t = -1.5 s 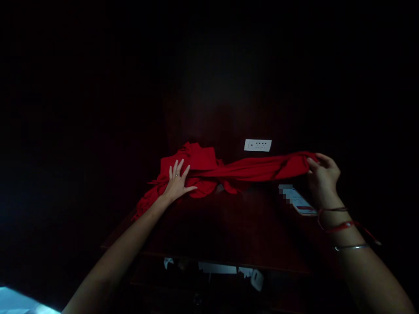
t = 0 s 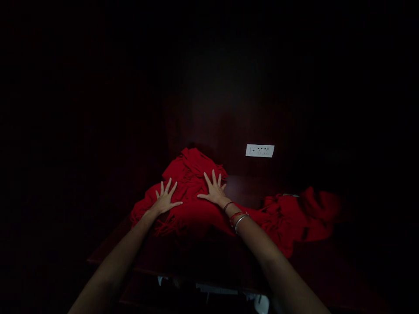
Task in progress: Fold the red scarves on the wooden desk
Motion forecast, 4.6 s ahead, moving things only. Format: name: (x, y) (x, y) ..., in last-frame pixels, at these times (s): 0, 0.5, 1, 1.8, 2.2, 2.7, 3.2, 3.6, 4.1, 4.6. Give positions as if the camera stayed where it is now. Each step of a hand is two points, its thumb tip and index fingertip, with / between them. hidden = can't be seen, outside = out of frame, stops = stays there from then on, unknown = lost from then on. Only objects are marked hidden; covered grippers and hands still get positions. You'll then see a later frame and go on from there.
red fringed scarf: (262, 223) (262, 223) (262, 223) (235, 218) (214, 205) (219, 207) (209, 206) (206, 207) (220, 220) (210, 184)
pile of red scarves: (191, 177) (190, 166) (188, 172) (189, 175) stops
left hand: (182, 201)/(176, 182) (180, 180)/(179, 167) (175, 186)/(171, 172) (184, 221)/(189, 214) (182, 210)/(183, 199) (200, 210)/(206, 208) unknown
right hand: (198, 198)/(205, 174) (192, 182)/(194, 166) (194, 187)/(195, 172) (263, 228)/(258, 214) (273, 209)/(267, 209) (285, 200)/(282, 197) (252, 213)/(248, 200) (266, 205)/(258, 202) (289, 217)/(289, 213) (286, 185)/(282, 186)

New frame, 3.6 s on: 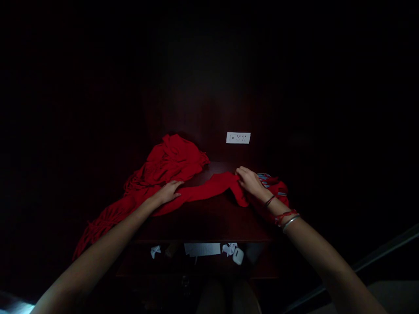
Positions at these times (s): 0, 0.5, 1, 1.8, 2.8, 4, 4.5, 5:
red fringed scarf: (193, 193) (206, 203) (195, 172) (204, 180) (195, 186) (197, 197) (193, 172) (195, 205)
left hand: (179, 194)/(184, 186) (199, 205)/(202, 200) (147, 158)/(148, 157) (186, 174)/(190, 175) (185, 167)/(186, 164) (203, 153)/(205, 152) (154, 135)/(154, 133) (181, 164)/(182, 164)
right hand: (239, 181)/(234, 180) (253, 186)/(254, 183) (255, 164)/(252, 165) (254, 162)/(256, 164) (229, 196)/(232, 196) (207, 180)/(207, 176) (254, 160)/(251, 157) (216, 185)/(214, 171)

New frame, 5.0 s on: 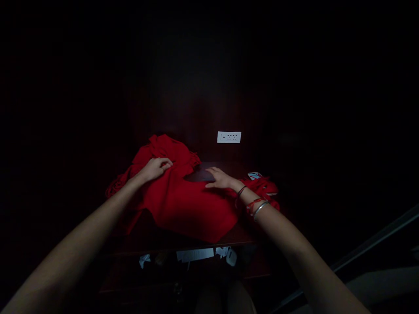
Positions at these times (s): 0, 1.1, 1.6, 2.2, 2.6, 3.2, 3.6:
red fringed scarf: (187, 208) (187, 201) (188, 200) (181, 172) (167, 172) (174, 176) (175, 178)
left hand: (169, 167)/(171, 167) (151, 173)/(149, 173) (199, 179)/(199, 181) (153, 127)/(156, 131) (154, 138)/(154, 142) (178, 127)/(178, 134) (173, 120)/(173, 126)
right hand: (207, 188)/(205, 173) (241, 192)/(236, 179) (223, 190)/(221, 185) (230, 171)/(225, 168) (234, 191)/(233, 181) (203, 165)/(196, 154) (207, 162)/(204, 153)

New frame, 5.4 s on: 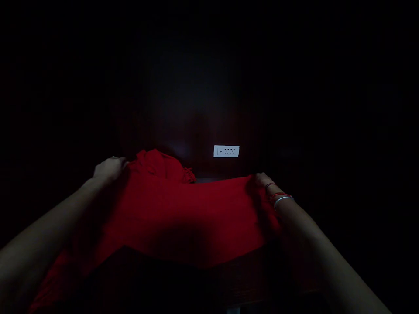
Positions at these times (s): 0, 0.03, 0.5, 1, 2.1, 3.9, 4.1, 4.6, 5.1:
red fringed scarf: (187, 216) (186, 219) (184, 217) (194, 205) (197, 240) (170, 198) (169, 224) (186, 220) (183, 225)
left hand: (130, 165)/(128, 167) (139, 165)/(136, 168) (178, 190)/(178, 186) (167, 184)/(169, 183) (159, 246)/(169, 225) unknown

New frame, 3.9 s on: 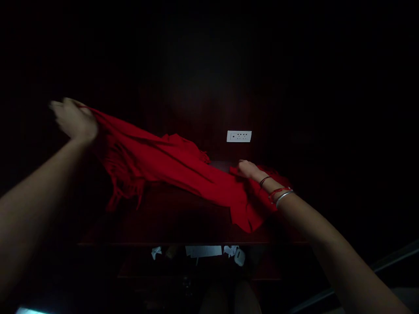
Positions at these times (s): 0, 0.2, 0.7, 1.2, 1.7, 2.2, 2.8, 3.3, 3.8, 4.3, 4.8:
red fringed scarf: (190, 173) (190, 191) (202, 191) (200, 194) (199, 182) (202, 185) (199, 188) (202, 180) (192, 155) (194, 163) (196, 158)
right hand: (236, 175)/(237, 171) (233, 184)/(233, 170) (259, 182)/(259, 181) (234, 193)/(232, 180) (250, 192)/(250, 190) (247, 176)/(244, 169) (249, 176)/(243, 170) (251, 166)/(250, 165) (253, 145)/(249, 143) (258, 152)/(255, 150) (286, 139)/(282, 139)

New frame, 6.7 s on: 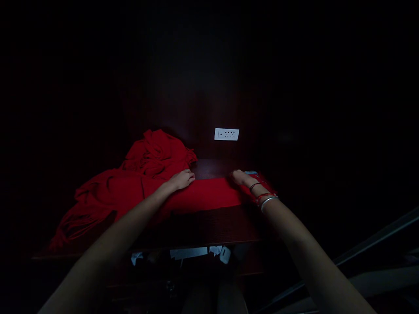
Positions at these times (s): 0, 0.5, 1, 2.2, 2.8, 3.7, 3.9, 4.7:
red fringed scarf: (174, 199) (177, 198) (179, 201) (177, 194) (178, 179) (179, 187) stops
left hand: (194, 180)/(194, 183) (190, 186)/(190, 185) (193, 179)/(197, 181) (175, 177)/(176, 178) (163, 166)/(160, 167) (152, 170)/(152, 167) (165, 171)/(161, 175) (199, 197)/(203, 189)

